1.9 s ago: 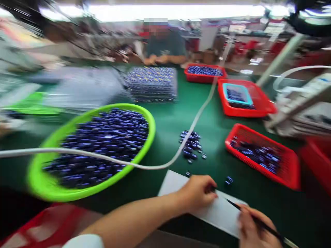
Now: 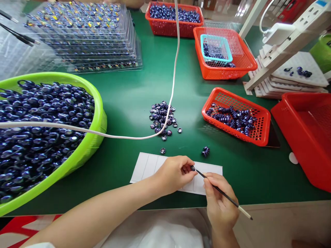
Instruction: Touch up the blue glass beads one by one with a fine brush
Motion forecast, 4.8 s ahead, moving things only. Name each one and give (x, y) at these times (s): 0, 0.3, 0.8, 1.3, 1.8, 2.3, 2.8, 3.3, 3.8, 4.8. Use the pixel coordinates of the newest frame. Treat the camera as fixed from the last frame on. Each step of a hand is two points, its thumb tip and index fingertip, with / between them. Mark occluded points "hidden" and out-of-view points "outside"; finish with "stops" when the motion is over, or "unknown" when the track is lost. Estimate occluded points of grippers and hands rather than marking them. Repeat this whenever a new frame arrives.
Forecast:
black fine-tipped tool with a pale end: (224, 194) (221, 199) (224, 190) (224, 190) (231, 193) (244, 206) (250, 195) (247, 193) (231, 183) (220, 174)
blue oval bead: (192, 168) (192, 167) (192, 167) (192, 168) (193, 166) (200, 159) (207, 152) hidden hidden hidden
left hand: (195, 173)/(195, 169) (195, 172)/(194, 168) (192, 172)/(196, 168) (192, 172)/(197, 168) (193, 170)/(197, 163) (163, 153)/(168, 142) (201, 154)/(210, 152) (204, 156)/(207, 157) (185, 180)/(195, 178) (186, 190)/(194, 184)
right hand: (206, 183)/(208, 181) (206, 187)/(205, 184) (207, 182)/(207, 178) (207, 181)/(207, 177) (213, 181)/(214, 177) (223, 192)/(226, 187) (232, 183)/(232, 179) (231, 184)/(231, 180) (218, 179)/(216, 176) (209, 179)/(211, 176)

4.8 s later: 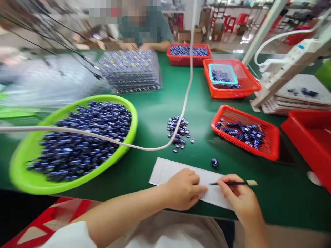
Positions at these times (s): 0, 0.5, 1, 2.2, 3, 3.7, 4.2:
black fine-tipped tool with a pale end: (233, 183) (236, 183) (238, 184) (236, 184) (258, 198) (252, 199) (247, 200)

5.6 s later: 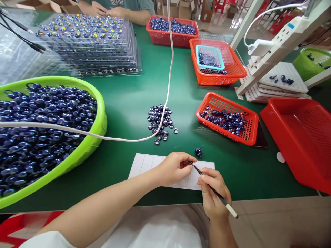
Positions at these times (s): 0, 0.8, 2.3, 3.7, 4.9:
black fine-tipped tool with a pale end: (214, 189) (228, 183) (236, 186) (217, 173) (215, 173)
blue oval bead: (190, 163) (190, 164) (199, 157) hidden hidden
left hand: (190, 168)/(198, 164) (190, 169)/(198, 164) (197, 163)/(203, 153) (177, 169)/(179, 172) (177, 193)/(190, 180)
right hand: (203, 183)/(200, 181) (214, 175)/(215, 173) (225, 177)/(225, 177) (204, 172)/(205, 172) (203, 172)/(204, 174)

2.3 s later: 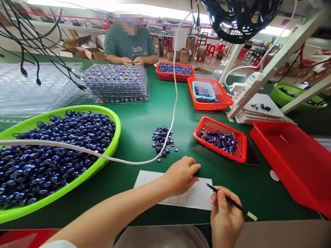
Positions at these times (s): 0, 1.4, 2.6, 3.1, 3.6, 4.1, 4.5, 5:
black fine-tipped tool with a pale end: (231, 201) (213, 188) (211, 188) (212, 189) (211, 189) (217, 189) (224, 195) (224, 196)
left hand: (195, 179)/(200, 170) (176, 185)/(178, 188) (176, 212)/(189, 199) (177, 211)/(189, 198) (178, 212)/(189, 199) (178, 210)/(188, 200) (188, 173)/(188, 178) (189, 180)/(191, 172)
right hand: (221, 192)/(221, 193) (201, 187)/(203, 189) (200, 187)/(201, 190) (201, 186)/(203, 189) (200, 189)/(201, 190) (206, 187)/(207, 188) (215, 189)/(217, 189) (213, 188)/(214, 189)

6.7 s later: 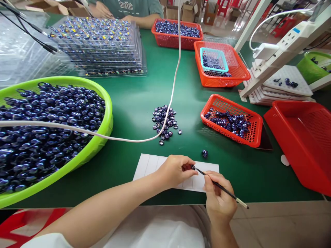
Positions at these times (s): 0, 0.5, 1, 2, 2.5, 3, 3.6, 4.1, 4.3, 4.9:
black fine-tipped tool with a pale end: (221, 187) (227, 192) (219, 184) (241, 191) (241, 189) (238, 187) (219, 176) stops
blue oval bead: (192, 167) (191, 165) (192, 166) (200, 158) (203, 154) hidden hidden hidden hidden hidden
left hand: (197, 173)/(196, 166) (195, 169)/(195, 164) (195, 171)/(196, 165) (170, 142)/(173, 126) (200, 154)/(206, 152) (197, 166)/(201, 164) (181, 187)/(195, 183) stops
right hand: (206, 180)/(208, 178) (211, 181)/(212, 179) (206, 176)/(206, 174) (226, 181)/(226, 179) (227, 179)/(228, 178) (225, 179)/(224, 177) (207, 175)/(208, 177) stops

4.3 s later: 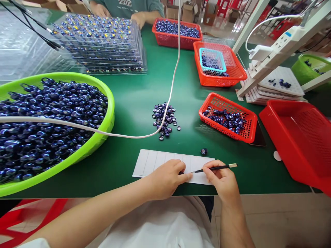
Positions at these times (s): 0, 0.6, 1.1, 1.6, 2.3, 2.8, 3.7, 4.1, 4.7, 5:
black fine-tipped tool with a pale end: (216, 168) (215, 167) (220, 168) (232, 176) (229, 174) (227, 175) (221, 175) (219, 175) (218, 174) (214, 179)
left hand: (180, 178)/(192, 176) (180, 179)/(192, 176) (180, 179)/(192, 177) (192, 163)/(192, 163) (195, 163)/(195, 152) (194, 166)/(195, 161) (195, 166)/(195, 157) stops
right hand: (205, 168)/(205, 170) (203, 167)/(204, 169) (209, 165)/(209, 167) (221, 169)/(222, 169) (218, 168)/(220, 168) (216, 168)/(219, 169) (209, 168)/(211, 167) (206, 168)/(208, 167) (205, 168)/(207, 167) (201, 173)/(202, 169)

